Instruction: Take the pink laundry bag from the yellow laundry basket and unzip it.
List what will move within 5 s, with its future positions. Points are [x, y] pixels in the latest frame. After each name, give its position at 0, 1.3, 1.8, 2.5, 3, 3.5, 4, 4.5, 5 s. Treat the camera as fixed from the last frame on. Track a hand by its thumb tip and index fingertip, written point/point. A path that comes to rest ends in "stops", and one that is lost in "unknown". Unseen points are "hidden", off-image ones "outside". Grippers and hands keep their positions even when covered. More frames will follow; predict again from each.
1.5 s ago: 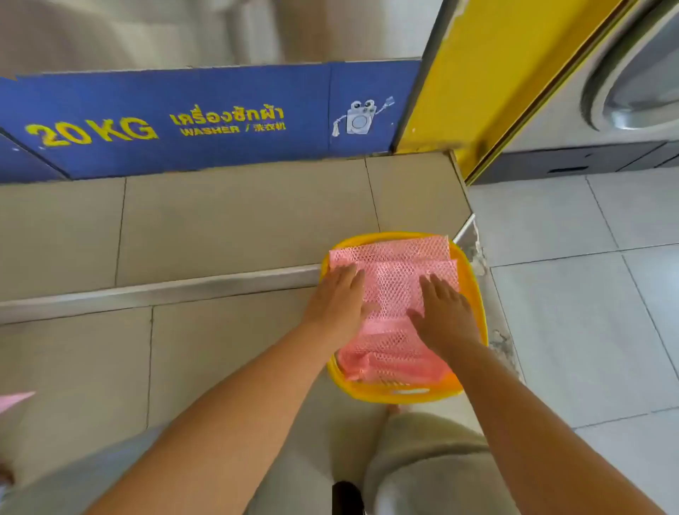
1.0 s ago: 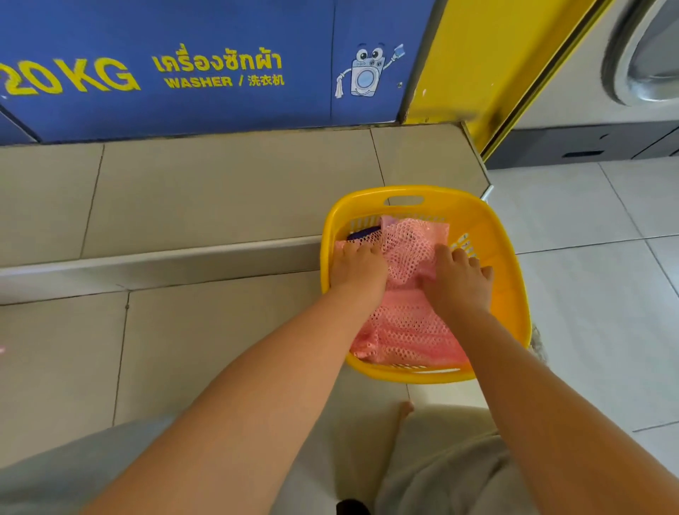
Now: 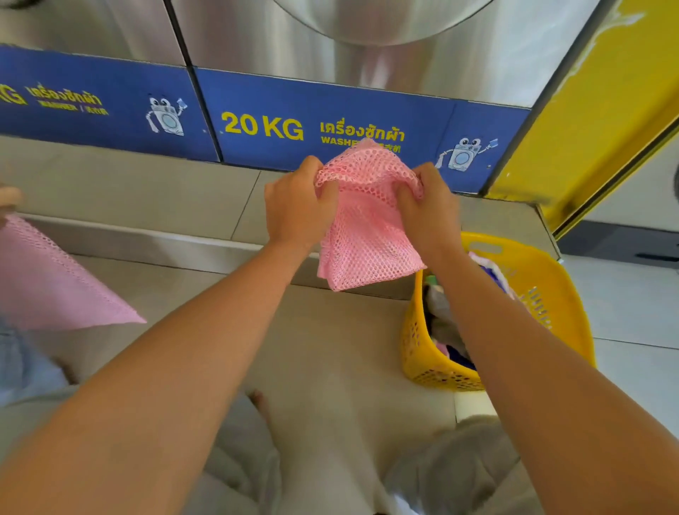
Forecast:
pink mesh laundry bag: [366, 218] [320, 333] [314, 338] [304, 327] [315, 336] [291, 316] [294, 325] [298, 346] [300, 353]
left hand: [328, 178]/[323, 187] [310, 288]/[292, 276] [321, 301]/[315, 316] [251, 292]/[235, 283] [310, 298]/[311, 294] [229, 296]/[228, 291] [251, 300]/[250, 307] [321, 320]/[320, 322] [313, 301]/[317, 315]
right hand: [400, 181]/[407, 189] [326, 321]/[332, 327] [329, 312]/[328, 321] [352, 288]/[353, 291] [330, 293]/[330, 293] [358, 286]/[359, 287] [345, 283]/[353, 295] [324, 304]/[331, 309] [315, 325]/[303, 318]

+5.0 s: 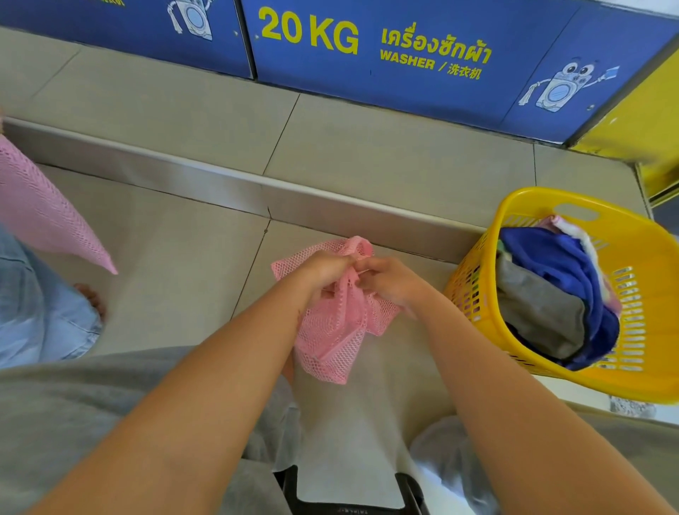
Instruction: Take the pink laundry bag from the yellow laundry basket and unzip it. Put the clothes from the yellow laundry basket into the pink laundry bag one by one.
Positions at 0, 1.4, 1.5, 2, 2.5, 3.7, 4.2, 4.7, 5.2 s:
pink mesh laundry bag: [339, 313] [425, 243] [440, 232] [450, 271] [462, 264] [489, 263] [493, 263] [479, 269] [442, 257]
blue garment: [557, 269] [557, 269] [557, 269] [557, 269] [557, 269] [557, 269] [589, 280] outside [548, 326]
purple and white striped towel: [581, 238] [581, 238] [581, 238] [581, 238] [581, 238] [581, 238] [599, 252] outside [483, 256]
left hand: [358, 256]/[360, 272] [366, 85]/[356, 64] [398, 49]/[385, 44] [485, 118]/[471, 103] [526, 120]/[515, 105] [571, 132]/[550, 123] [587, 130]/[557, 126] [570, 123]/[522, 127] [536, 101]/[491, 109]
right hand: [359, 285]/[346, 275] [618, 177]/[601, 155] [651, 192]/[639, 173] [543, 275]/[562, 256] [517, 262]/[523, 233] [573, 259]/[611, 247] [563, 268]/[579, 286] outside [456, 256]/[474, 245]

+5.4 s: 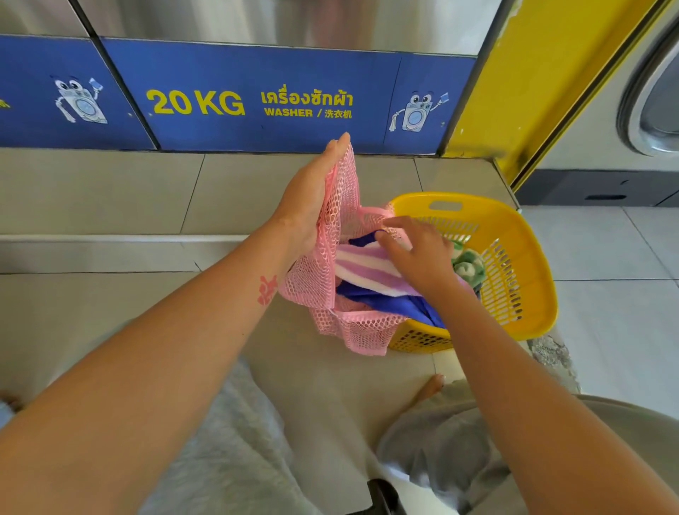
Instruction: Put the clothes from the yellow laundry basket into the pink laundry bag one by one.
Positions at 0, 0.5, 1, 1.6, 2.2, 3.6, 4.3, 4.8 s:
blue garment: [390, 299] [390, 299] [390, 299] [390, 299] [390, 299] [390, 299] [391, 261] [393, 288]
purple and white striped towel: [373, 270] [405, 249] [370, 279] [389, 280] [349, 239] [356, 256] [344, 232] [354, 276]
left hand: [351, 139]/[344, 148] [362, 146]/[345, 150] [351, 128]/[340, 136] [354, 144]/[337, 145] [354, 138]/[346, 145] [318, 130]/[348, 136] [323, 133]/[350, 137] [353, 140]/[370, 144]
right hand: [378, 231]/[382, 225] [431, 255]/[447, 254] [350, 268]/[346, 258] [419, 283]/[421, 282] [354, 233]/[355, 224] [362, 265]/[359, 229] [336, 267]/[328, 248] [410, 239]/[430, 211]

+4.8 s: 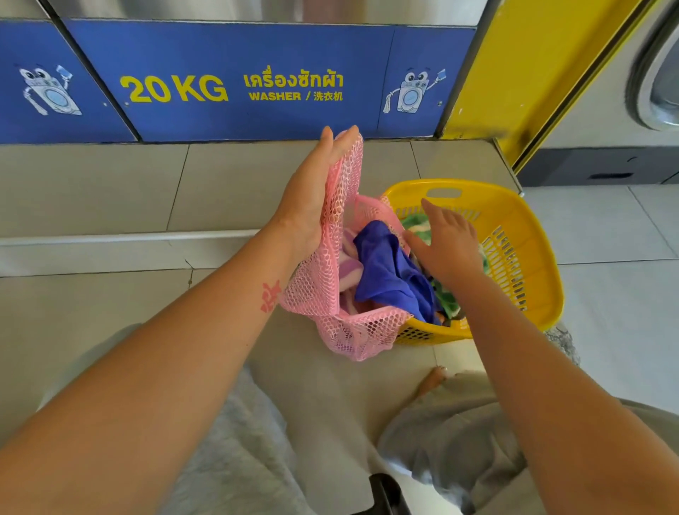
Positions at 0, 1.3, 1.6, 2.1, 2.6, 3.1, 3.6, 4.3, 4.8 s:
pink mesh laundry bag: [327, 276] [330, 276] [315, 284] [310, 280] [318, 279] [310, 284] [313, 284] [308, 281] [313, 281]
green and white striped towel: [440, 265] [487, 206] [351, 226] [373, 255] [387, 255] [383, 243] [363, 255] [344, 239] [339, 260]
left hand: [340, 127]/[360, 131] [337, 126]/[355, 131] [297, 124]/[335, 124] [292, 121]/[330, 123] [315, 122]/[349, 127] [299, 121]/[335, 121] [306, 122]/[342, 123] [287, 117]/[325, 118] [305, 123]/[342, 124]
right hand: [407, 231]/[428, 200] [517, 169]/[530, 163] [355, 207]/[363, 194] [385, 232]/[418, 200] [436, 235]/[432, 241] [324, 256]/[333, 246] [374, 249]/[396, 253] [325, 284]/[325, 271] [338, 272]/[335, 259]

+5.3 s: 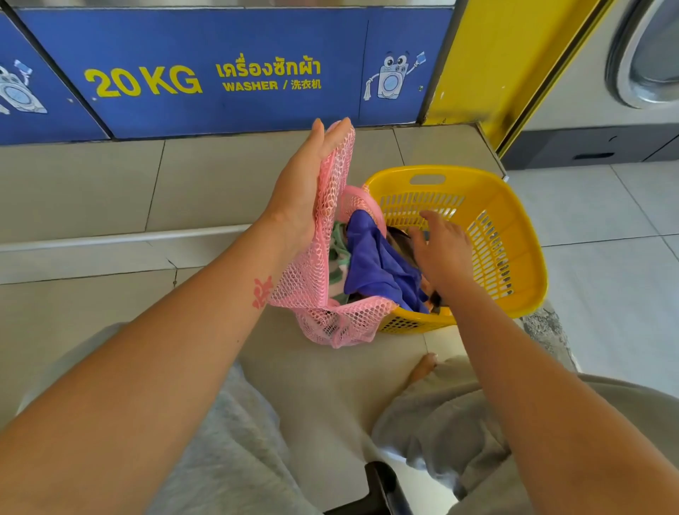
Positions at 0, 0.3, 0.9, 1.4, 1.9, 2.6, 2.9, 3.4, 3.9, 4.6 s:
pink mesh laundry bag: [318, 271] [327, 265] [327, 266] [307, 270] [288, 271] [285, 273] [289, 272] [323, 269] [338, 256] [329, 261]
gray garment with dark trim: [401, 244] [400, 242] [446, 214] [380, 178] [332, 245] [316, 253] [330, 277] [341, 269] stops
peach garment: [428, 289] [428, 289] [428, 289] [428, 289] [428, 289] [428, 289] [428, 289] [428, 289] [400, 213] [421, 230]
left hand: [328, 119]/[353, 122] [348, 125]/[370, 128] [340, 120]/[366, 123] [310, 109]/[329, 114] [244, 108]/[285, 106] [252, 108]/[289, 106] [254, 110]/[292, 106] [335, 120]/[360, 122] [354, 127]/[377, 130] [340, 114]/[367, 119]
right hand: [415, 228]/[424, 214] [404, 250]/[427, 244] [459, 212]/[460, 216] [395, 167]/[409, 159] [336, 248]/[356, 205] [312, 225]/[315, 215] [306, 256]/[308, 242] [421, 240]/[433, 228] [377, 234]/[391, 241] [437, 236]/[432, 231]

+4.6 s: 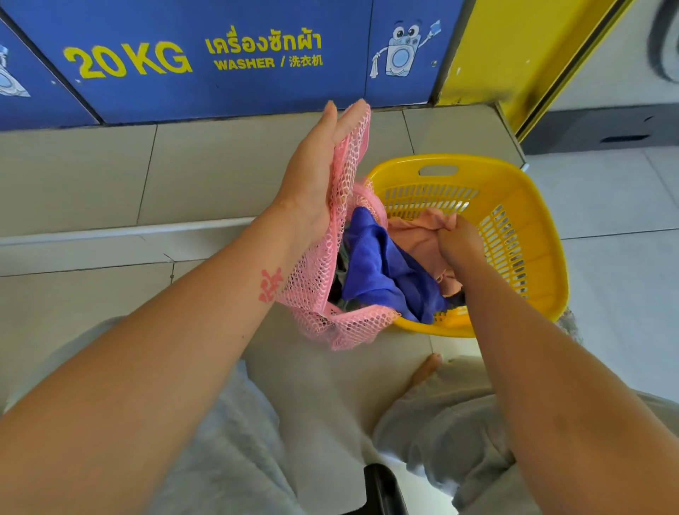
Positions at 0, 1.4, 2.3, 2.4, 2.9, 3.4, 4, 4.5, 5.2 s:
pink mesh laundry bag: [324, 268] [281, 281] [271, 280] [271, 280] [271, 276] [273, 287] [278, 278] stops
peach garment: [426, 244] [245, 341] [214, 310] [216, 311] [294, 263] [158, 369] [311, 272] [179, 409] [254, 323]
left hand: [335, 101]/[368, 105] [234, 80]/[287, 78] [220, 69]/[279, 61] [221, 72]/[280, 62] [226, 77]/[281, 72] [220, 66]/[279, 63] [232, 72]/[289, 66] [228, 68]/[287, 62] [231, 67]/[291, 60]
right hand: [447, 234]/[441, 227] [341, 272]/[376, 212] [313, 225]/[312, 224] [336, 191]/[350, 173] [368, 186]/[376, 178] [320, 235]/[309, 221] [394, 261]/[388, 227] [400, 202]/[399, 195] [353, 222]/[397, 175]

